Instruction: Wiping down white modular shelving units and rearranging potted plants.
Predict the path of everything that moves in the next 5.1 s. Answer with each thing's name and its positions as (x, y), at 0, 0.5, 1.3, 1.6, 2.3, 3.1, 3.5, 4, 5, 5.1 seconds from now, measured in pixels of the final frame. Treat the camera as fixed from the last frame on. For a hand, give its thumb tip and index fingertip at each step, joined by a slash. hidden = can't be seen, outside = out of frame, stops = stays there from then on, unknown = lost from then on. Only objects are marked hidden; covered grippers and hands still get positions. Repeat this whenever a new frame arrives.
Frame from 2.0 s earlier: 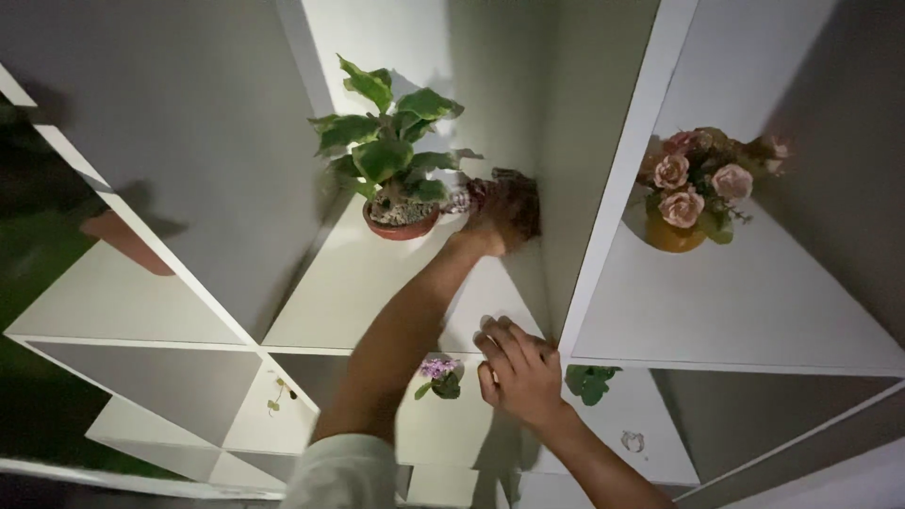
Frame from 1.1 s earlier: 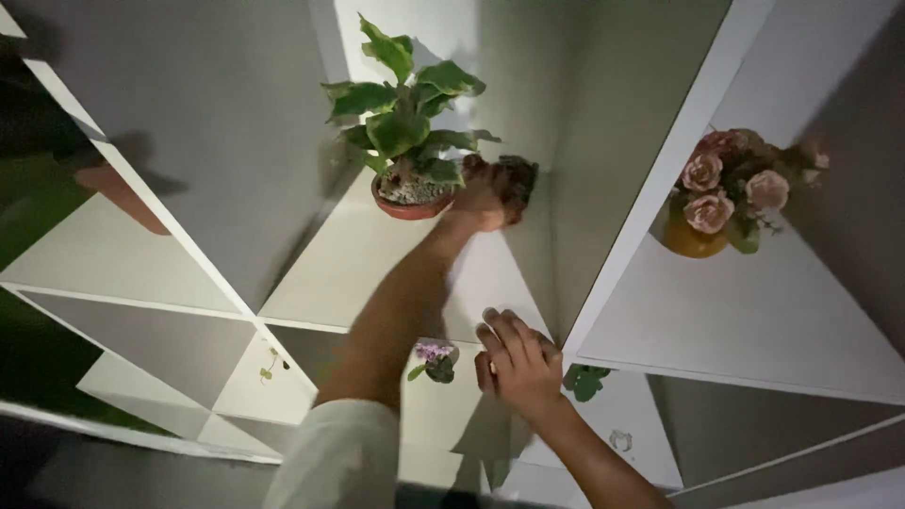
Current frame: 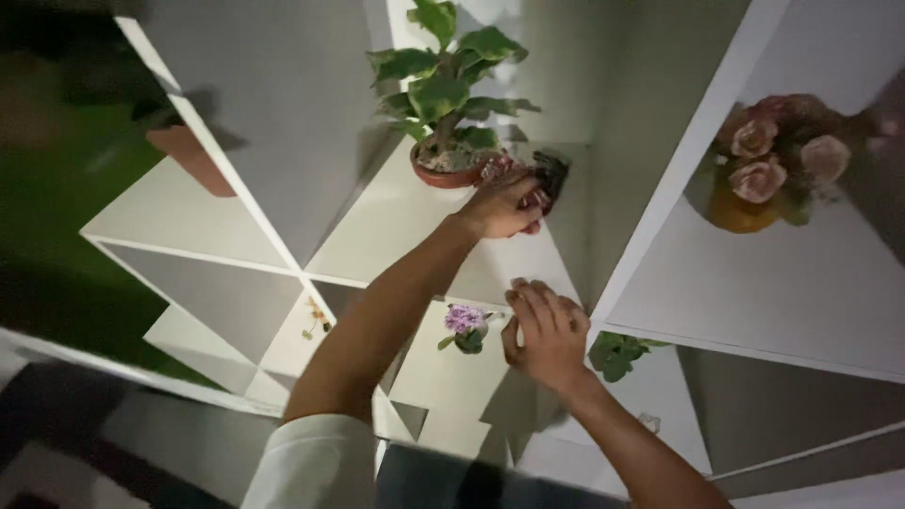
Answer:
red and white checked cloth: (526, 181) (543, 173) (515, 188) (539, 148) (552, 242) (542, 189) (521, 189) (555, 153) (518, 237) (505, 236)
left hand: (541, 214)/(542, 191) (575, 189)/(570, 158) (513, 232)/(524, 201) (560, 177)/(556, 143) (533, 276)/(549, 259) (561, 246)/(555, 228) (519, 228)/(531, 214) (587, 163)/(584, 139) (532, 290)/(531, 254) (515, 289)/(515, 257)
right hand: (517, 313)/(505, 289) (509, 305)/(497, 289) (513, 329)/(503, 299) (520, 324)/(511, 297) (533, 332)/(516, 304) (521, 325)/(523, 326) (522, 336)/(518, 329) (523, 327)/(521, 331) (517, 329)/(531, 321) (524, 323)/(531, 323)

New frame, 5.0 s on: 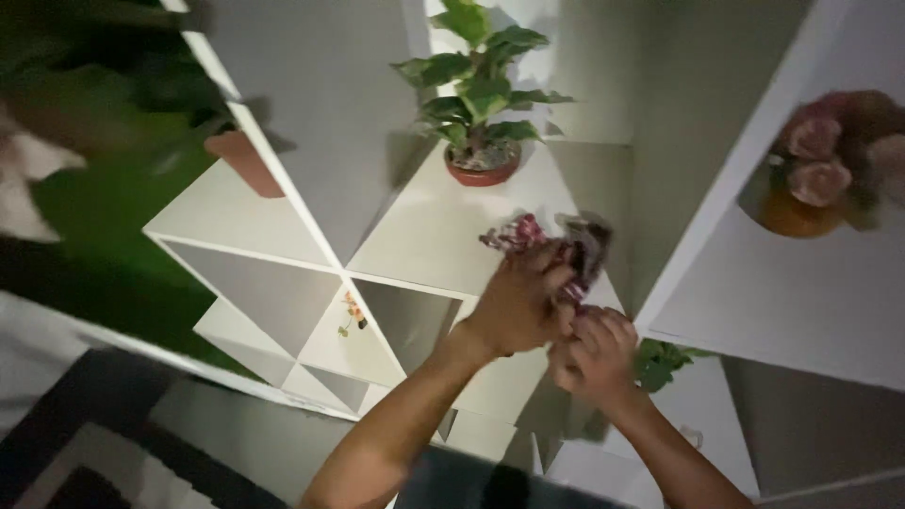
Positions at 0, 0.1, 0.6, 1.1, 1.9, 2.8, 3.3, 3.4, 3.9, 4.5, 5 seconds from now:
red and white checked cloth: (554, 254) (541, 254) (555, 255) (570, 211) (598, 200) (601, 234) (406, 221) (444, 234) (422, 217) (411, 215) (509, 259)
left hand: (569, 310)/(568, 272) (551, 309)/(551, 276) (558, 316)/(567, 276) (591, 260)/(584, 215) (633, 230)/(634, 216) (602, 279)/(598, 268) (450, 256)/(437, 231) (492, 260)/(477, 230) (460, 241)/(439, 208) (424, 247)/(421, 220) (513, 307)/(519, 281)
right hand: (552, 348)/(567, 341) (559, 343)/(567, 343) (567, 343)/(563, 333) (563, 342)/(559, 341) (564, 333)/(556, 346) (552, 330)/(560, 345) (552, 340)/(548, 343) (551, 338)/(547, 347) (558, 343)/(555, 347) (552, 333)/(558, 354) (571, 335)/(576, 351)

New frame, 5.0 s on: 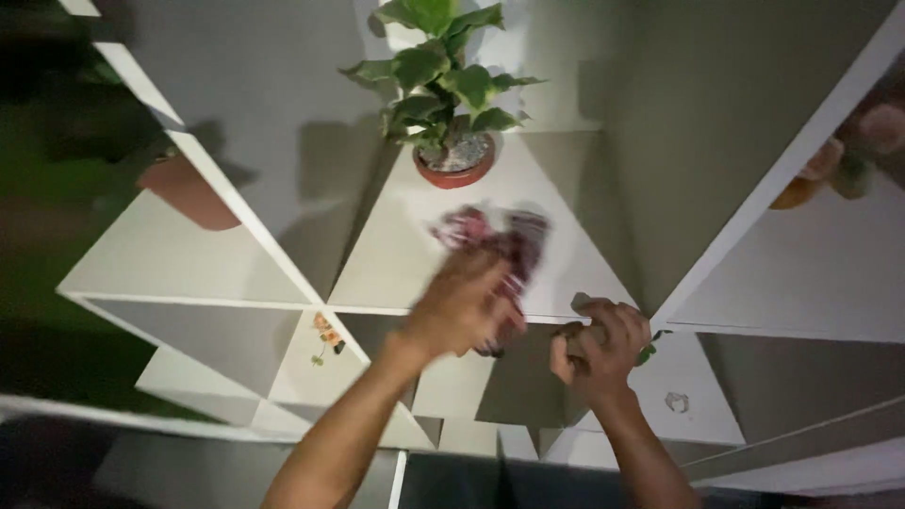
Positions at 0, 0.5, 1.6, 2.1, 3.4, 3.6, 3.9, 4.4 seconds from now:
red and white checked cloth: (495, 252) (418, 231) (514, 230) (514, 232) (535, 188) (516, 137) (487, 168) (429, 231)
green leafy plant in terracotta pot: (445, 96) (445, 96) (445, 96) (503, 73) (566, 66) stops
left hand: (508, 301)/(509, 273) (449, 261)/(442, 239) (444, 160)/(438, 157) (469, 156)/(463, 150) (462, 248)/(461, 228) (411, 277)/(424, 246) (405, 270)/(419, 263) (400, 238)/(382, 206)
right hand: (569, 319)/(575, 334) (569, 323)/(587, 339) (527, 269)/(538, 231) (527, 268)/(531, 227) (492, 224)/(513, 190) (492, 151)/(523, 132) (441, 183)/(461, 137) (428, 242)/(432, 244)

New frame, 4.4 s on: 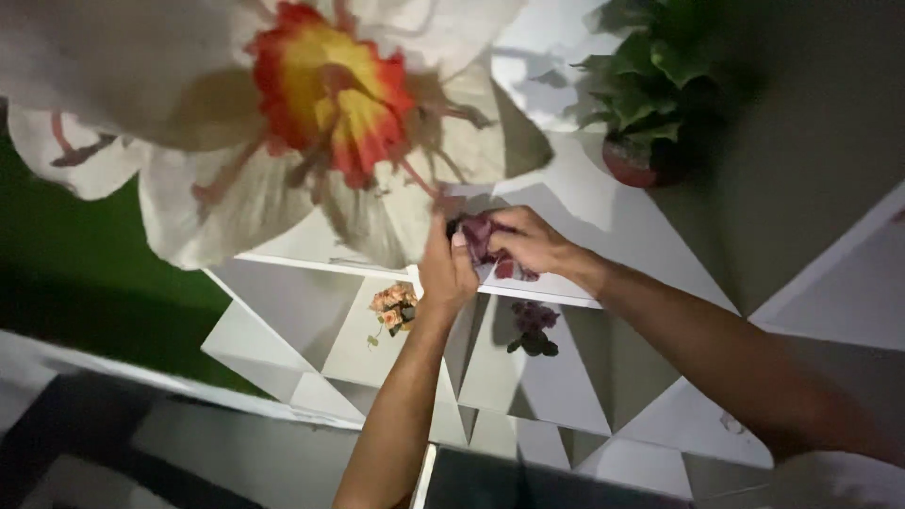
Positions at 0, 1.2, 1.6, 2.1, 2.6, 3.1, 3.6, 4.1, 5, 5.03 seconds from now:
red and white checked cloth: (488, 240) (556, 163) (503, 166) (477, 230) (511, 310) (530, 292) (504, 206) (529, 166) (539, 159) (538, 159)
left hand: (465, 243)/(448, 212) (480, 270)/(470, 256) (461, 268)/(464, 253) (467, 256)/(454, 221) (494, 277)/(496, 261) (522, 266)/(513, 235) (518, 192)/(493, 167) (560, 185)/(534, 143) (585, 160)/(570, 147) (586, 161)/(570, 148)
right hand: (486, 251)/(489, 253) (536, 214)/(548, 182) (485, 181)/(493, 171) (473, 249)/(476, 232) (509, 319)/(515, 315) (520, 257)/(504, 224) (609, 264)/(599, 235) stops

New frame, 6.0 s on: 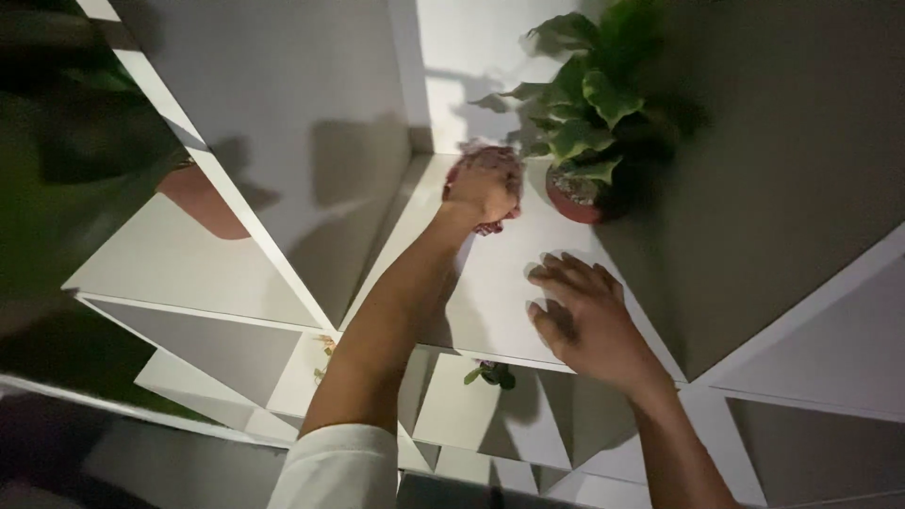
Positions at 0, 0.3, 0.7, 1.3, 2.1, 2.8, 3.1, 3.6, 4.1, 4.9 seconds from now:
red and white checked cloth: (484, 184) (497, 184) (504, 237) (435, 253) (480, 198) (450, 209) (527, 295) (442, 197) (498, 189) (460, 282)
left hand: (522, 195)/(511, 175) (528, 192)/(521, 166) (540, 255)/(540, 245) (463, 253)/(460, 228) (518, 218)/(503, 177) (487, 206)/(470, 190) (565, 324)/(565, 298) (469, 197)/(459, 171) (526, 207)/(526, 174) (500, 330)/(500, 280)
right hand: (531, 312)/(528, 281) (525, 309)/(521, 279) (563, 298)/(542, 279) (582, 288)/(573, 286) (562, 289)/(550, 284) (591, 279)/(571, 274) (601, 281)/(579, 272) (592, 281)/(571, 279) stops

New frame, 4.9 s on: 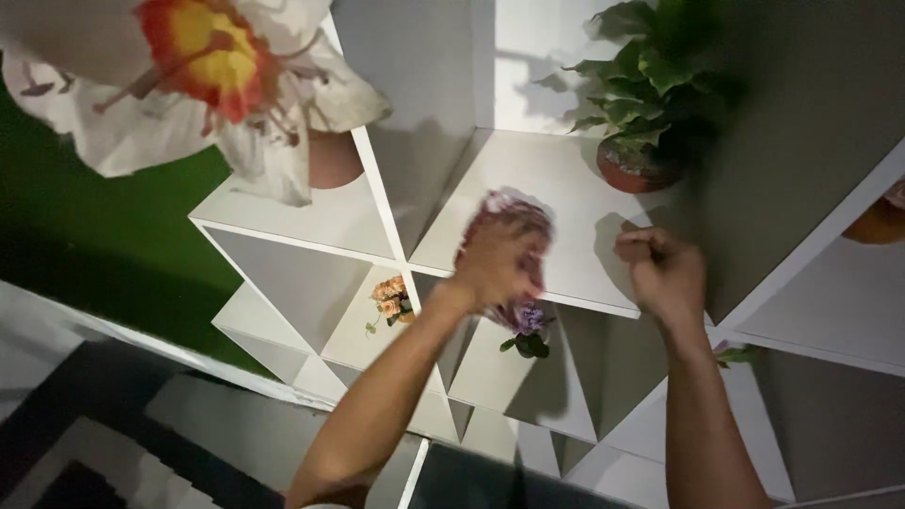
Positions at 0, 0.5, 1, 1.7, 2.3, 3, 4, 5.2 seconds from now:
red and white checked cloth: (506, 247) (484, 253) (476, 263) (532, 246) (509, 228) (536, 136) (483, 190) (511, 170)
left hand: (542, 293)/(544, 247) (521, 271)/(512, 245) (497, 265)/(482, 242) (545, 211)/(535, 201) (492, 225)/(496, 198) (471, 241)/(458, 223) (474, 217)/(456, 182) (476, 230)/(471, 213)
right hand: (633, 249)/(614, 247) (622, 247)/(617, 246) (623, 247)/(620, 243) (638, 246)/(630, 243) (505, 234)/(514, 202) (491, 156)/(506, 135) (465, 238)/(466, 198) (507, 184)/(513, 148)

